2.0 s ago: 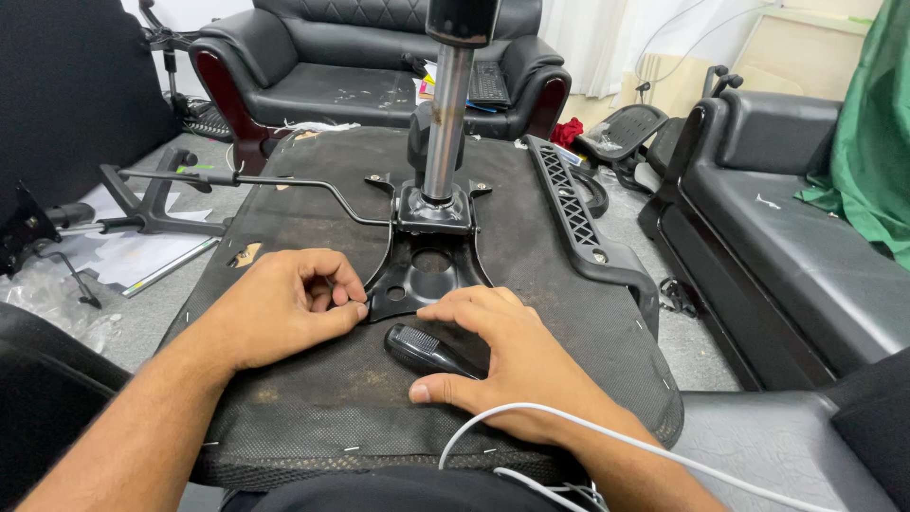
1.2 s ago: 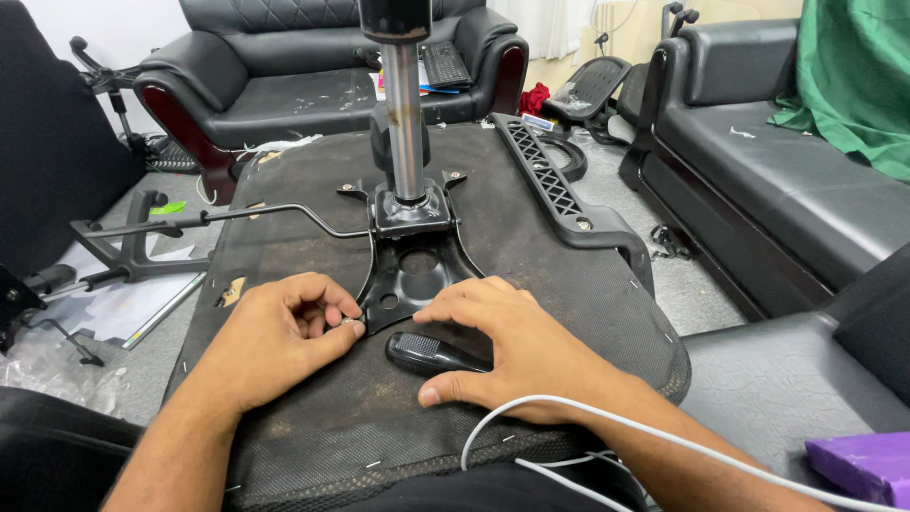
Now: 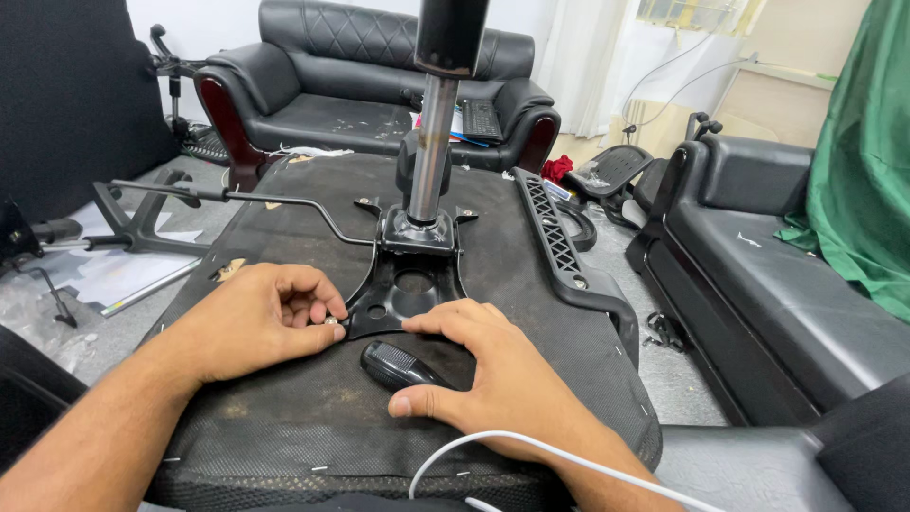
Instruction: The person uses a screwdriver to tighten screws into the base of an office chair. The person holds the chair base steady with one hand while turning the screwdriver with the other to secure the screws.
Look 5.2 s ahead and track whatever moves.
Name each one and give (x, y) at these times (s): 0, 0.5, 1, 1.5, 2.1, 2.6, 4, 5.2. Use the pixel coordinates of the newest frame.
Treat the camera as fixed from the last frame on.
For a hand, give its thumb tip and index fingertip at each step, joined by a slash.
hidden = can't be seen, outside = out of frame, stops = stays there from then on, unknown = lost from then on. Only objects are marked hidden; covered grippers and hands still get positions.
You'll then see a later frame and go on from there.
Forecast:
left hand: (343, 339)/(336, 328) (354, 327)/(315, 326) (353, 332)/(353, 302) (346, 332)/(316, 328) (352, 330)/(320, 324) (354, 324)/(343, 314) (331, 327)/(338, 324) (348, 324)/(317, 325)
right hand: (396, 415)/(412, 332) (408, 411)/(410, 344) (402, 396)/(410, 336) (398, 395)/(406, 337) (398, 396)/(406, 337) (399, 395)/(407, 335) (389, 410)/(398, 344) (387, 406)/(396, 345)

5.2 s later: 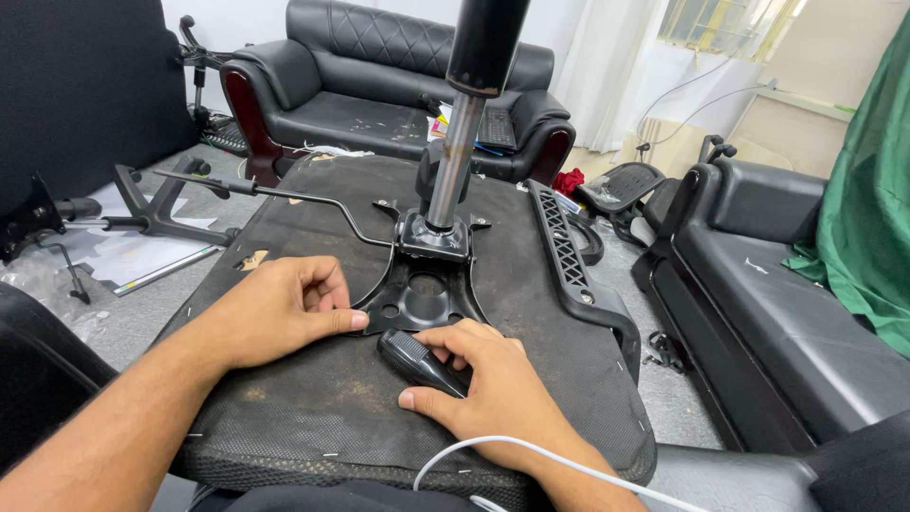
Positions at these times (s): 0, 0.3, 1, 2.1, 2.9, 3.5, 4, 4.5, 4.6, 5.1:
black-handled screwdriver: (429, 370) (426, 368) (425, 363) (424, 363) (422, 366) (471, 290) (513, 239) (519, 179) (535, 165) (591, 166)
silver screw: hidden hidden hidden hidden hidden hidden (393, 190) (408, 208) stops
left hand: (364, 323)/(333, 322) (365, 328)/(328, 322) (367, 326)/(333, 326) (356, 326)/(367, 316) (346, 288)/(358, 295) (343, 230)/(358, 232) (389, 193)/(398, 187) (411, 215)/(412, 209) stops
right hand: (401, 406)/(411, 347) (400, 401)/(413, 344) (400, 396)/(418, 334) (398, 396)/(416, 334) (398, 398)/(416, 336) (457, 295)/(453, 285) (498, 231)/(497, 243) (504, 194)/(526, 146) (515, 183)/(546, 133) (570, 163)/(616, 144)

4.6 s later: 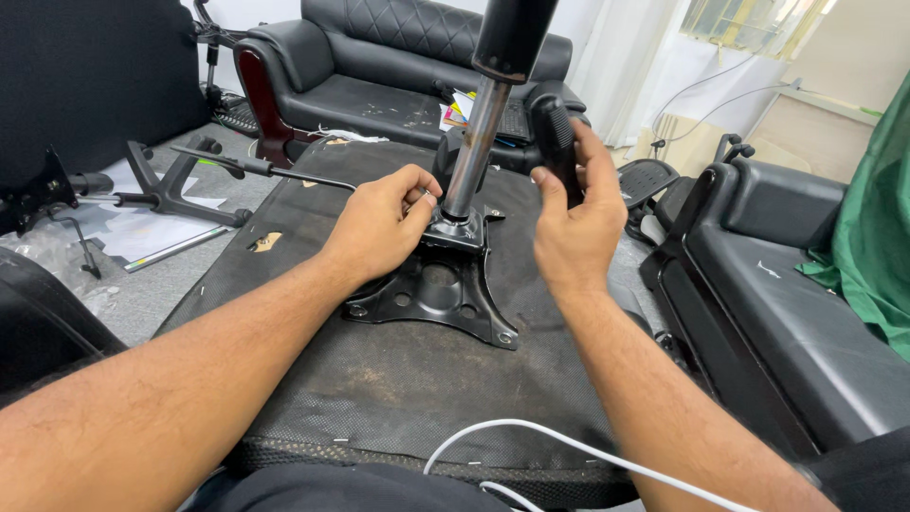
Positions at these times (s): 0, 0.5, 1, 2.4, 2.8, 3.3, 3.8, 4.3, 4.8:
black-handled screwdriver: (562, 154) (618, 157) (620, 190) (595, 213) (594, 216) (586, 217) (585, 219) (581, 219) (597, 160)
left hand: (432, 200)/(434, 193) (433, 202)/(436, 197) (430, 202)/(433, 196) (438, 199)/(438, 192) (439, 200)/(437, 192) (439, 199)/(439, 192) (440, 200)/(439, 193) (439, 200)/(439, 192) (447, 168)/(448, 162)
right hand: (540, 171)/(575, 121) (597, 153)/(646, 136) (593, 186)/(655, 175) (567, 205)/(599, 191) (567, 206)/(595, 194) (555, 207)/(580, 197) (551, 209)/(573, 200) (549, 210)/(568, 202) (574, 151)/(598, 154)

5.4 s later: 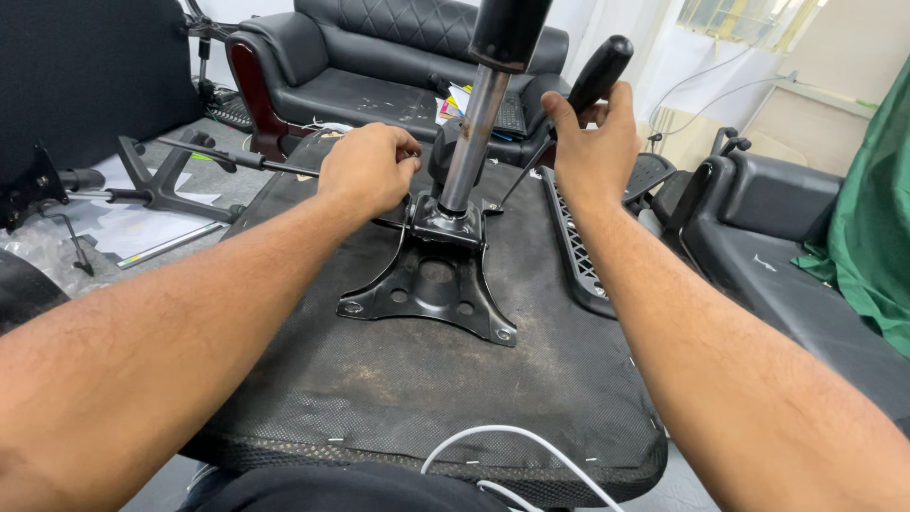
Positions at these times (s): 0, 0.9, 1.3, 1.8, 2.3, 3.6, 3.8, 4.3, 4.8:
black-handled screwdriver: (579, 100) (562, 84) (566, 81) (563, 78) (568, 81) (553, 76) (549, 84) (535, 82) (523, 97)
silver screw: (493, 209) (493, 205) (491, 203) (489, 205) (489, 206) (486, 208) (486, 207) (484, 206) (474, 207)
left hand: (416, 164)/(417, 155) (414, 177)/(414, 168) (412, 179)/(412, 169) (411, 179)/(410, 168) (410, 181)/(410, 170) stops
right hand: (548, 96)/(582, 102) (538, 89)/(564, 81) (547, 89)/outside (552, 91)/outside (561, 80)/outside (549, 61)/(581, 10) (555, 49)/outside (530, 42)/outside (532, 47)/(547, 7)

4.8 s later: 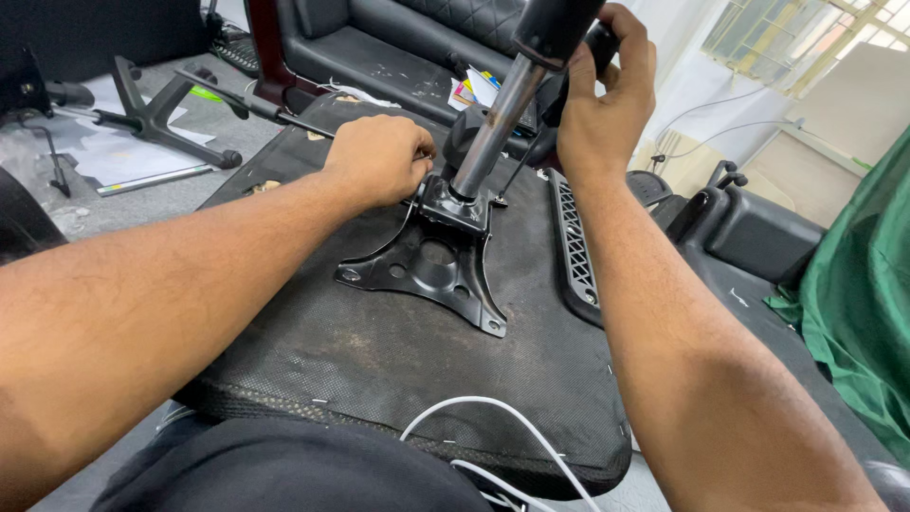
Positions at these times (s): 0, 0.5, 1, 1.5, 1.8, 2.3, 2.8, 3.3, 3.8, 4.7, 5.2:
black-handled screwdriver: (560, 97) (555, 94) (563, 91) (573, 101) (560, 102) (549, 101) (562, 95) (572, 86) (585, 83) (584, 89) (586, 91)
silver screw: (499, 199) (500, 199) (503, 197) (505, 200) (505, 199) (503, 198) (505, 199) (504, 198) (515, 198) stops
right hand: (578, 48)/(602, 10) (574, 44)/outside (588, 47)/(606, 2) (605, 43)/(628, 9) (577, 45)/(599, 17) (574, 45)/(589, 14) (582, 43)/outside (583, 35)/outside (596, 40)/outside (597, 31)/outside (610, 45)/(625, 10)

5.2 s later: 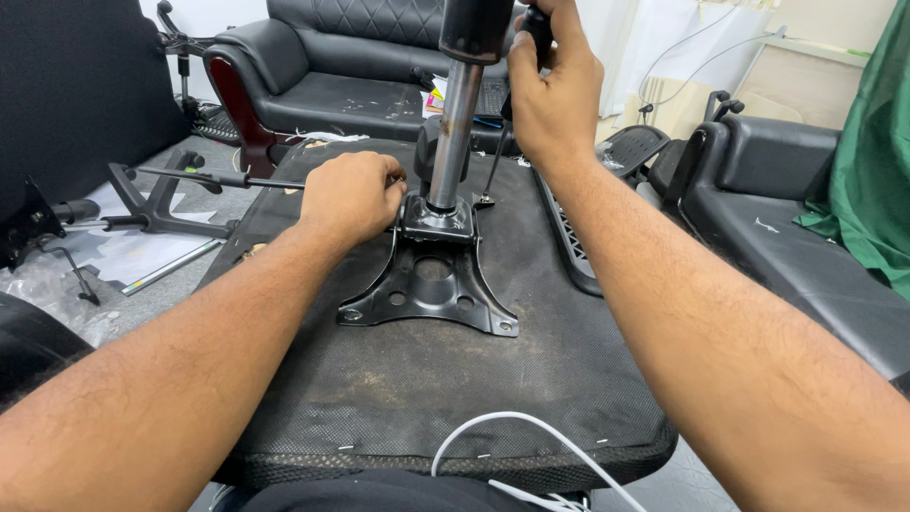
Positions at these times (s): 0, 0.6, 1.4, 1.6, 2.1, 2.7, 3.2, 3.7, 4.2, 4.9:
black-handled screwdriver: (515, 85) (524, 79) (528, 88) (520, 90) (614, 48) (510, 170) (500, 177) (498, 170) (489, 164) (491, 165)
right hand: (524, 36)/outside (525, 36)/outside (518, 39)/(544, 4) (520, 58)/(544, 18) outside/(645, 6) (490, 191)/(511, 184) (492, 198)/(504, 172) (483, 194)/(505, 163) (489, 190)/(487, 160) (491, 188)/(490, 165)

